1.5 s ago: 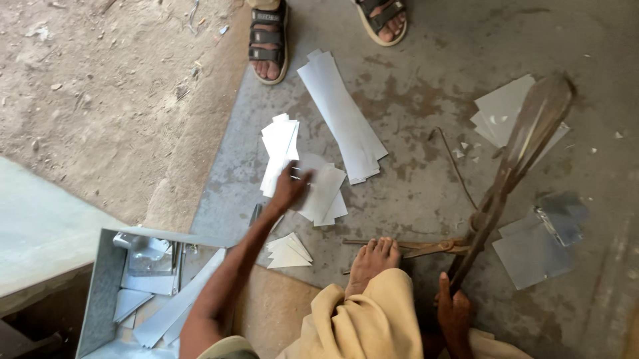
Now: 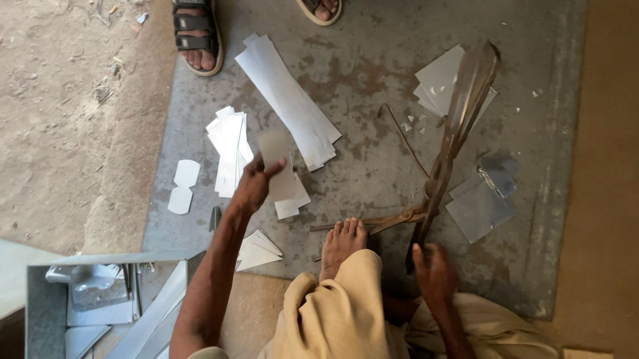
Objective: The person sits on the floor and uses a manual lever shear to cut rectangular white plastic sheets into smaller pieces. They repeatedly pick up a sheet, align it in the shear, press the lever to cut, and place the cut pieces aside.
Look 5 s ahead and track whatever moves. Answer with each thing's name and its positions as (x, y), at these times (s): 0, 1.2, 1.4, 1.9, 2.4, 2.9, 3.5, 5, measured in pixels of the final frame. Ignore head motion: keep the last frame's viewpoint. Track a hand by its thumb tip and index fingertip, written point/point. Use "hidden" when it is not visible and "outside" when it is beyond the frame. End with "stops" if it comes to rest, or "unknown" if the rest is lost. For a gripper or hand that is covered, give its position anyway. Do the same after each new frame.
rectangular white sheet: (277, 165) (421, 185) (422, 198) (435, 188) (439, 182) (430, 180) (442, 185) (472, 90)
left hand: (284, 162)/(281, 153) (402, 190)/(402, 181) (395, 193)/(404, 184) (390, 193)/(406, 160) (404, 174)/(394, 162) (413, 168)/(405, 166) (424, 173)/(416, 173) (455, 82)/(454, 79)
right hand: (413, 249)/(428, 243) (407, 223)/(450, 153) (448, 215)/(456, 175) (456, 216)/(476, 177) (454, 209)/(475, 176) (446, 211)/(467, 177) (456, 216)/(479, 181) (421, 266)/(416, 256)

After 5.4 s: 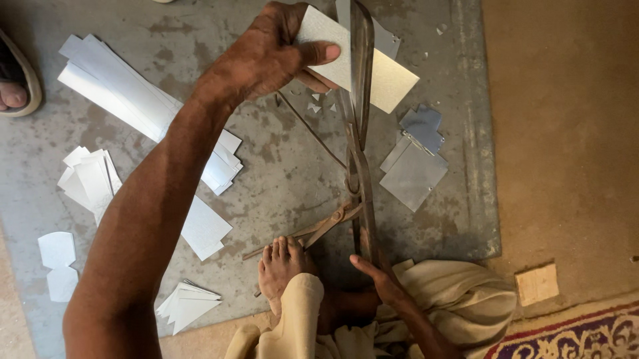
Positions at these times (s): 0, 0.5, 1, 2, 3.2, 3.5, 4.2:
rectangular white sheet: (349, 60) (348, 60) (342, 52) (341, 49) (335, 63) outside (256, 23)
large metal lever shear: (357, 148) (354, 149) (357, 143) (359, 146) (346, 137) (336, 126) (330, 118)
left hand: (336, 48)/(335, 31) (338, 50)/(337, 40) (318, 61)/(320, 63) (323, 78)/(325, 82) (311, 80)/(311, 77) (232, 20)/(237, 15) (232, 52)/(231, 51)
right hand: (354, 256)/(358, 232) (351, 244)/(352, 237) (368, 261)/(379, 241) (354, 243)/(356, 230) (350, 239)/(356, 217) (342, 222)/(346, 202) (331, 198)/(340, 181)

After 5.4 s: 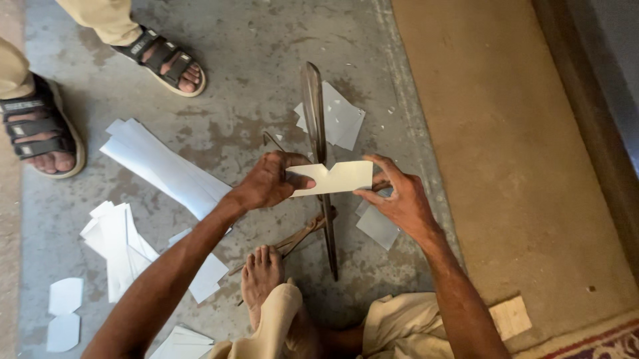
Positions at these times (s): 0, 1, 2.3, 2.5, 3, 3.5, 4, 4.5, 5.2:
rectangular white sheet: (329, 178) (325, 183) (309, 101) (310, 101) (311, 102) (313, 103) (313, 102) (309, 102) (308, 100)
large metal lever shear: (321, 163) (321, 163) (324, 171) (324, 169) (324, 172) (324, 177) (324, 176) (323, 173) (329, 168)
left hand: (313, 183)/(311, 170) (315, 177)/(303, 170) (301, 97)/(295, 76) (301, 94)/(294, 69) (301, 96)/(295, 77) (304, 98)/(299, 86) (303, 96)/(291, 81) (298, 97)/(298, 93) (297, 109)/(299, 114)
right hand: (356, 196)/(369, 152) (348, 204)/(357, 168) (333, 279)/(334, 266) (329, 274)/(338, 254) (328, 276)/(337, 259) (327, 273)/(329, 264) (326, 265)/(327, 263) (336, 274)/(341, 256) (332, 269)/(339, 250)

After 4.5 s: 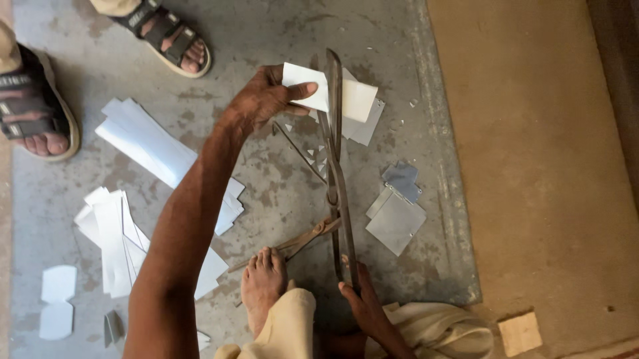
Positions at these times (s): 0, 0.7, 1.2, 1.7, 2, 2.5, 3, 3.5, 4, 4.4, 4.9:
left hand: (314, 87)/(313, 82) (311, 101)/(313, 105) (312, 101)/(312, 105) (312, 102)/(313, 106) (312, 100)/(310, 104) (312, 104)/(311, 114) (312, 100)/(311, 106) (314, 102)/(312, 106) (313, 105)/(312, 106) (315, 113)/(316, 118) (316, 111)/(309, 112)
right hand: (341, 279)/(348, 258) (337, 273)/(346, 252) (333, 273)/(340, 252) (337, 271)/(343, 252) (334, 269)/(336, 253) (357, 238)/(340, 235) (327, 240)/(330, 234) (330, 241)/(336, 245) (331, 242)/(335, 226) (334, 254)/(331, 244) (330, 252)/(329, 242)

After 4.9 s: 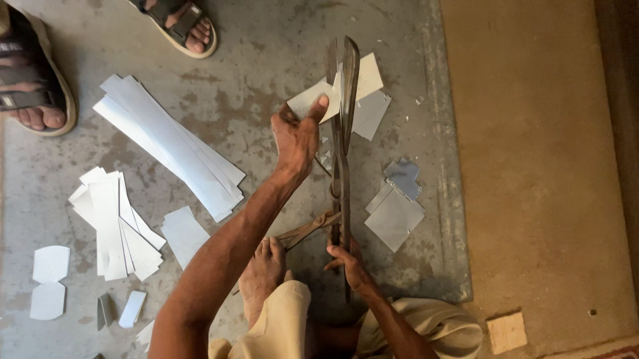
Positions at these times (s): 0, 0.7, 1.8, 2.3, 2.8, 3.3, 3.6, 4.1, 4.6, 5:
rectangular white sheet: (335, 92) (325, 149) (291, 97) (306, 110) (305, 102) (303, 109) (300, 95) (299, 100) (300, 108) (295, 109)
left hand: (324, 100)/(317, 102) (310, 146)/(310, 149) (299, 83)/(293, 90) (314, 98)/(306, 101) (318, 96)/(313, 92) (318, 104)/(314, 101) (317, 96)/(317, 86) (315, 103)/(318, 91) (315, 112)/(321, 100) (316, 114)/(324, 104)
right hand: (329, 244)/(327, 234) (365, 201)/(377, 173) (327, 252)/(340, 244) (339, 258)/(341, 247) (331, 256)/(331, 249) (337, 262)/(335, 247) (333, 258)/(336, 242) (331, 259)/(331, 245) (333, 267)/(335, 250) (338, 275)/(339, 295)

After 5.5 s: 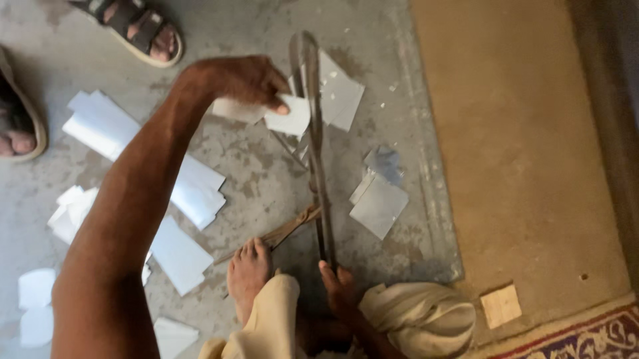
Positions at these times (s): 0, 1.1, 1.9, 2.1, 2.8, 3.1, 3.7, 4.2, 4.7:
rectangular white sheet: (267, 112) (295, 180) (271, 104) (274, 108) (273, 98) (269, 104) (267, 102) (262, 91) (264, 99)
left hand: (287, 112)/(293, 104) (296, 175)/(272, 141) (277, 93)/(275, 99) (281, 99)/(276, 104) (285, 91)/(280, 86) (284, 97)/(281, 93) (285, 97)/(283, 86) (284, 90)/(288, 78) (285, 99)/(290, 84)
right hand: (328, 266)/(330, 273) (311, 213)/(335, 178) (323, 266)/(327, 266) (327, 264)/(325, 259) (323, 255)/(325, 246) (324, 254)/(322, 249) (324, 254)/(330, 239) stops

